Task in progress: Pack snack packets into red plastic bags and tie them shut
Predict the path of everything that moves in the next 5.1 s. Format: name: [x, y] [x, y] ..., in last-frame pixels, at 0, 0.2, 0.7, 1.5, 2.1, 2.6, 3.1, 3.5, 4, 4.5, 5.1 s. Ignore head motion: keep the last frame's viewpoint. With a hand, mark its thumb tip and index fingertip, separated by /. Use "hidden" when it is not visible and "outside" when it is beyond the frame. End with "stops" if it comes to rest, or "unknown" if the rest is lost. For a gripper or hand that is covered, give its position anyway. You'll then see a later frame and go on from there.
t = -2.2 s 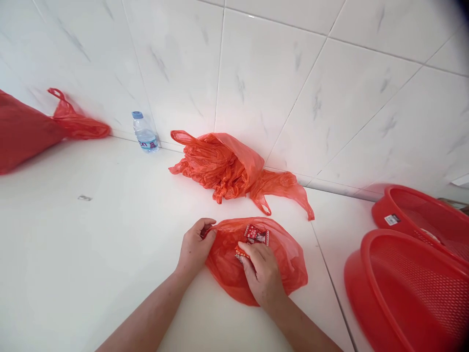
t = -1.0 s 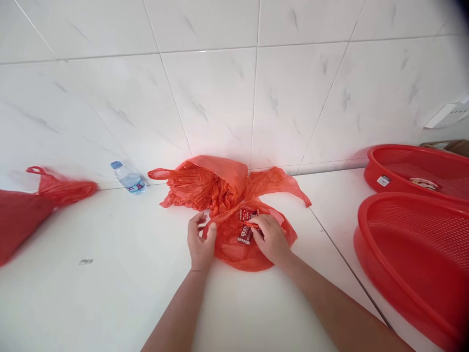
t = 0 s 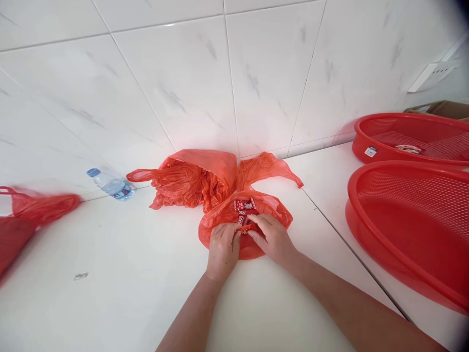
small orange snack packet: [244, 229] [245, 230] [242, 231] [243, 228] [241, 224] [234, 222] [232, 219] [235, 218] [235, 218] [243, 230] [245, 234]
left hand: [237, 232]/[242, 228] [238, 232]/[243, 230] [232, 229]/[235, 228] [241, 232]/[243, 225] [233, 228]/[237, 228] [228, 226]/[229, 220] [227, 225]/[228, 221] [230, 226]/[231, 221] [228, 225]/[230, 219] [242, 233]/[246, 227] [243, 234]/[246, 234]
right hand: [252, 229]/[248, 220] [251, 229]/[249, 233] [247, 238]/[245, 232] [252, 228]/[249, 231] [249, 232]/[247, 226] [250, 234]/[247, 233] [270, 247]/[266, 255] [263, 248]/[263, 250] [251, 247]/[247, 238] [252, 230]/[249, 232] [252, 235]/[245, 231]

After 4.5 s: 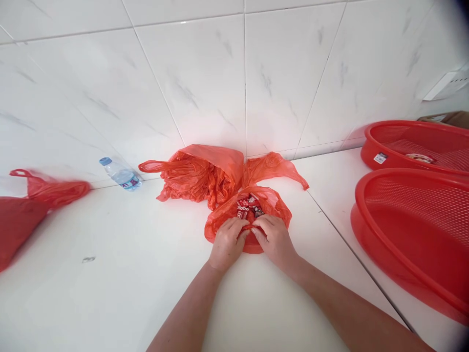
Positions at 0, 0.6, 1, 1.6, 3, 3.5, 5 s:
red plastic bag: [248, 218] [248, 218] [248, 218] [248, 218] [252, 221] [251, 222] [253, 243]
small orange snack packet: [247, 227] [249, 231] [249, 227] [248, 227] [257, 220] [257, 220] hidden
left hand: [247, 229]/[251, 225] [248, 230]/[250, 231] [243, 229]/[250, 218] [241, 227]/[246, 216] [222, 222]/[220, 207] [213, 217]/[214, 222] [223, 225]/[235, 210]
right hand: [256, 227]/[253, 229] [256, 232]/[249, 227] [257, 231]/[254, 231] [256, 231]/[256, 233] [287, 220]/[279, 207] [290, 216]/[292, 216] [244, 223]/[239, 220]

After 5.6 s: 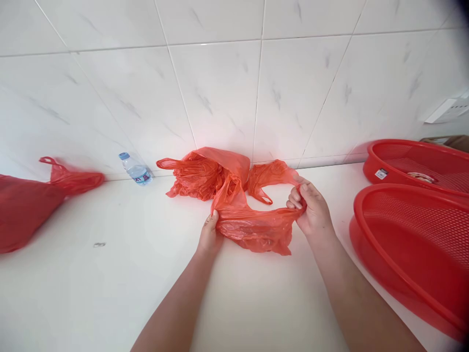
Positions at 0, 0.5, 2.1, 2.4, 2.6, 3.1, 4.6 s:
red plastic bag: [255, 225] [255, 225] [254, 236] [257, 237] [258, 239] [259, 241] [254, 217]
right hand: [300, 185]/[294, 178] [283, 211]/[274, 204] [251, 216]/[246, 204] [258, 205]/[258, 214] [253, 211]/[250, 215] [256, 221]/[253, 219] [281, 206]/[275, 200]

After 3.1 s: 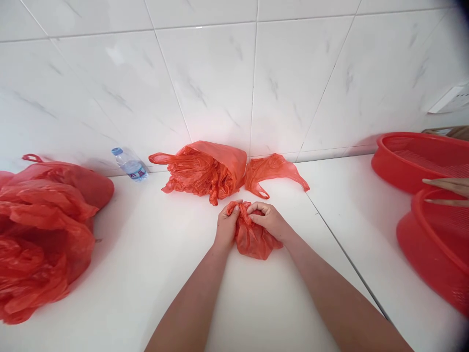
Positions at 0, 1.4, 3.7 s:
red plastic bag: [254, 236] [250, 211] hidden
left hand: [240, 206]/[242, 201] [225, 208]/[219, 197] [154, 245]/[151, 237]
right hand: [251, 216]/[248, 214] [277, 200]/[272, 195] [293, 195]/[289, 190]

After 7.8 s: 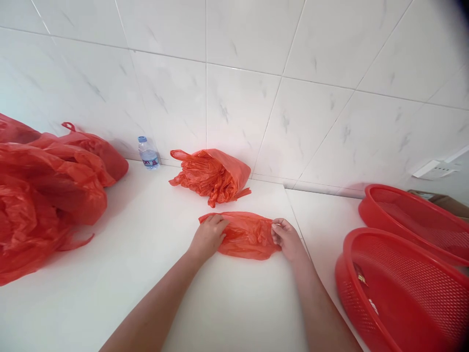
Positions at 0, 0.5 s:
left hand: [222, 232]/[231, 224] [238, 247]/[237, 254]
right hand: [272, 224]/[272, 225] [261, 230]/[262, 224]

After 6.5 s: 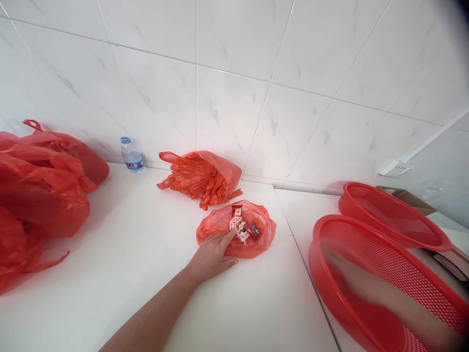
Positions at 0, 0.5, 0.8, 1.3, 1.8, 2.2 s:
red-orange snack packet: hidden hidden hidden [313, 308] [243, 226] [242, 226]
left hand: [232, 259]/[238, 230] [233, 258]/[242, 243] [235, 247]/[237, 244] [232, 246]/[236, 245] [225, 228]/[229, 218] [224, 229]/[226, 221]

